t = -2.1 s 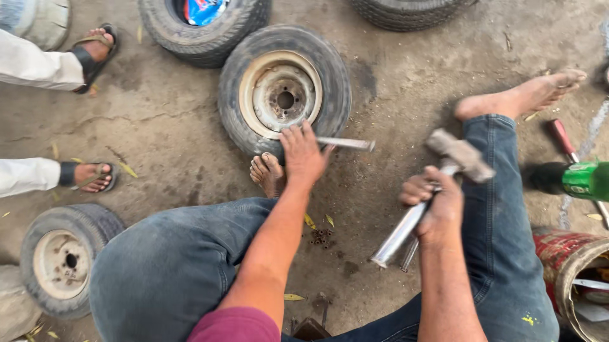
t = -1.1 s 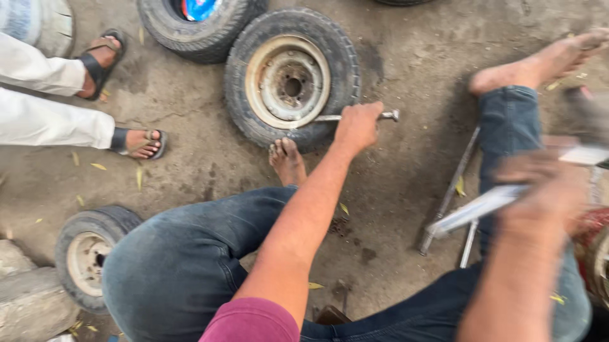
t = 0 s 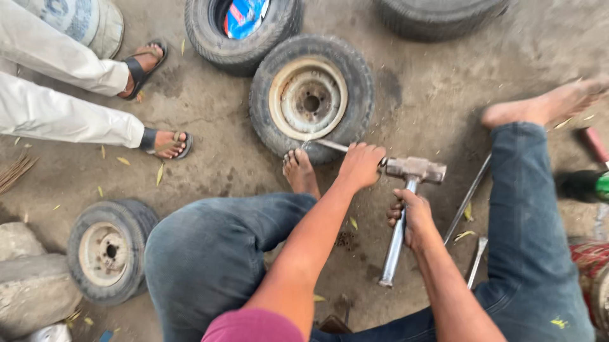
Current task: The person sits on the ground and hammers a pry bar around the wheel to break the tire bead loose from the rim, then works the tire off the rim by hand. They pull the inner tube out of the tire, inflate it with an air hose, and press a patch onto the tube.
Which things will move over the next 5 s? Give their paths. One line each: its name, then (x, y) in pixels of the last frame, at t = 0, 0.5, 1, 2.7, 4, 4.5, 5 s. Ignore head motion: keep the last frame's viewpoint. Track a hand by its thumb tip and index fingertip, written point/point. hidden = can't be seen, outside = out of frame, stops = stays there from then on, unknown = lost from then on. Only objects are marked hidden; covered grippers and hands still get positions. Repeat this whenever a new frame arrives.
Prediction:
steel-handled sledgehammer: (407, 198) (474, 187) (536, 196) hidden (445, 185) (554, 227) (419, 188)
short steel pry bar with flared head: (350, 152) (368, 144) (381, 142) (374, 132) (353, 148) (375, 123) (361, 151)
left hand: (376, 169)/(382, 157) (361, 147)/(322, 125) (409, 149)/(407, 141) (404, 146)/(400, 126) (346, 154)/(339, 120) (391, 110)/(369, 91) (395, 162)/(392, 153)
right hand: (393, 190)/(399, 199) (468, 182)/(466, 182) (532, 173)/(521, 185) unknown

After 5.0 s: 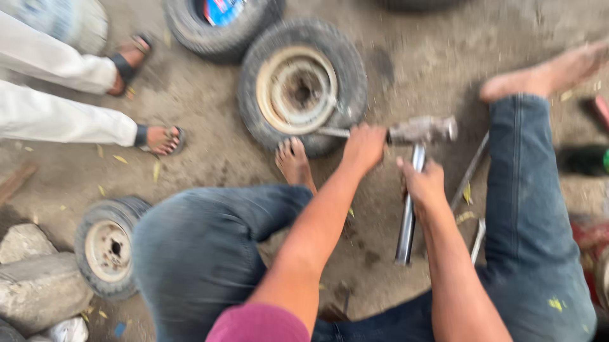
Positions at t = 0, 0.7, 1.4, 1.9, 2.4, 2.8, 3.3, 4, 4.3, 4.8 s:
steel-handled sledgehammer: (416, 171) (400, 185) (564, 228) (449, 175) (430, 179) (454, 171) (561, 210) (524, 176) (462, 186) (451, 170)
short steel pry bar with flared head: (356, 135) (343, 143) (376, 99) (365, 120) (366, 127) (352, 129) (375, 103) (364, 135) (365, 136) (349, 147)
left hand: (391, 145)/(388, 136) (370, 148)/(373, 136) (398, 105)/(375, 79) (390, 124)/(382, 119) (386, 138)/(381, 128) (342, 137)/(328, 108) (393, 108)/(394, 80) (395, 137)/(388, 135) (387, 141)/(388, 137) (341, 147)/(313, 115)
right hand: (405, 161)/(413, 167) (391, 171)/(395, 182) outside/(603, 215) (439, 162)/(444, 165) (429, 164)/(439, 173) (455, 147)/(449, 165) outside/(590, 193) (526, 153)/(519, 159) (447, 170)/(454, 176) (421, 171)/(435, 171)

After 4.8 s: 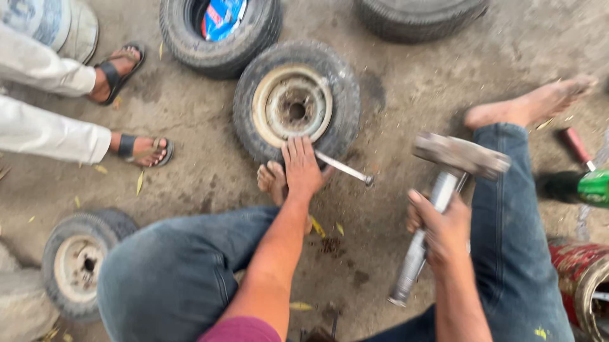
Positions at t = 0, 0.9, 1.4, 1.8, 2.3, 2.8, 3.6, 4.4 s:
steel-handled sledgehammer: (441, 195) (409, 191) (441, 197) (411, 191) (590, 218) (412, 199) (411, 199) (442, 209)
short steel pry bar with flared head: (341, 167) (351, 148) (350, 152) (340, 155) (361, 131) (348, 148) (336, 168) (361, 157)
left hand: (333, 166)/(306, 135) (379, 155)/(382, 149) (375, 163)/(375, 154) (334, 161)/(307, 130) (392, 141)/(377, 110) (376, 160)/(376, 150) (325, 165)/(315, 137) (383, 168)/(381, 163)
right hand: (412, 195)/(426, 195) (399, 172)/(407, 183) (435, 180)/(440, 180) (405, 174)/(410, 187) (591, 194)/(575, 207) (417, 179)/(410, 186) (405, 183)/(407, 191) (442, 193)/(439, 198)

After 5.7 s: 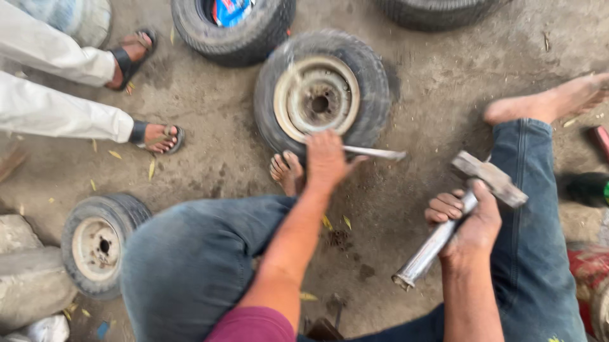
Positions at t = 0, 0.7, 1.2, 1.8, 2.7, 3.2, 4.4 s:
steel-handled sledgehammer: (462, 209) (424, 210) (439, 218) (417, 223) (425, 231) (470, 202) (444, 191)
short steel pry bar with flared head: (369, 152) (365, 152) (366, 155) (328, 169) (380, 170) hidden hidden
small worn tire with cream rim: (322, 97) (325, 100) (325, 100) (325, 100) (325, 100) (325, 100) (363, 140)
rusty white rim half with bolt holes: (320, 103) (324, 103) (324, 103) (324, 103) (324, 103) (324, 103) (376, 145)
left hand: (367, 156)/(329, 127) (396, 157)/(391, 158) (382, 167)/(381, 159) (358, 190)/(354, 187) (411, 186)/(406, 186) (383, 164)/(372, 133) (316, 84)/(339, 92)
right hand: (484, 181)/(465, 195) (426, 179)/(421, 192) (446, 180)/(439, 195) (441, 175)/(424, 187) (414, 198)/(423, 201) (444, 185)/(456, 185) (415, 174)/(419, 183)

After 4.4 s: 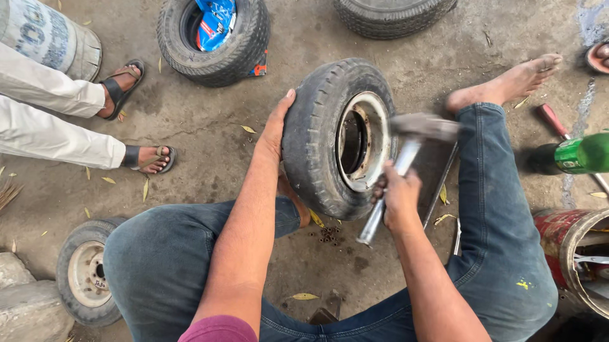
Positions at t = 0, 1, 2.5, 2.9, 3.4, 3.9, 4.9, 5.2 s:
steel-handled sledgehammer: (404, 161) hidden (417, 222) stops
small worn tire with cream rim: (341, 139) (355, 131) (408, 120) (408, 120) (389, 117) (351, 120) (325, 83) (340, 115)
rusty white rim half with bolt holes: (353, 143) hidden (279, 147) (281, 152) (264, 154) stops
flat-tipped tire lever with dark red grip: (458, 238) (458, 238) (458, 238) (458, 238) (458, 238) (455, 255) (451, 280) (451, 274)
left hand: (291, 91)/(314, 97) (301, 76)/(288, 95) (296, 148)/(296, 140) (298, 162)/(285, 148) (311, 176)/(303, 163) (338, 186)/(331, 183) (346, 132)/(334, 114) (376, 159)/(357, 145)
right hand: (388, 162)/(393, 170) (384, 137)/(407, 126) (415, 136)/(441, 123) (409, 150)/(440, 133) (373, 122)/(415, 115) (377, 120)/(397, 103) (445, 319)/(459, 324) (455, 293)/(470, 303)

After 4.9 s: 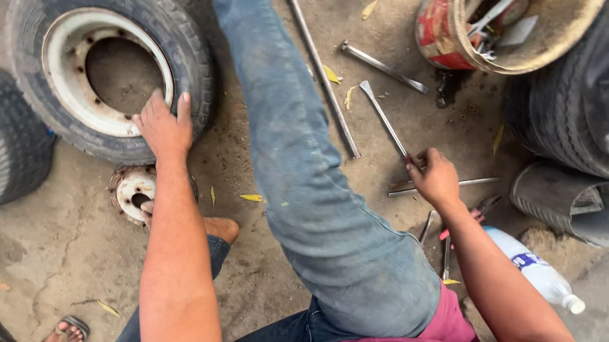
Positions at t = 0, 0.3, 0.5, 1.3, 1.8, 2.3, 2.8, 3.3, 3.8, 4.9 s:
small worn tire with cream rim: (112, 68) (164, 86) (183, 94) (184, 81) (186, 80) (189, 81) (187, 80) (187, 83) (166, 78) (170, 76)
flat-tipped tire lever with dark red grip: (390, 131) (387, 126) (390, 127) (337, 122) (288, 117) (283, 122) (241, 95) (307, 111) (278, 85) (280, 117)
left hand: (186, 98)/(158, 90) (237, 97)/(211, 99) (256, 110)/(228, 107) (248, 119)/(219, 108) (259, 112)/(224, 104) (265, 114)/(233, 108) (264, 110)/(230, 104) (263, 117)/(230, 110) (248, 96)/(219, 97) (243, 112)/(213, 106)
right hand: (408, 166)/(420, 160) (401, 139)/(416, 135) (400, 110)/(417, 105) (471, 81)/(470, 73) (329, 128)/(320, 111) (315, 142)/(315, 122) (224, 94)/(246, 53) (339, 139)/(342, 134) (317, 104)/(324, 89) (302, 147)/(314, 133)

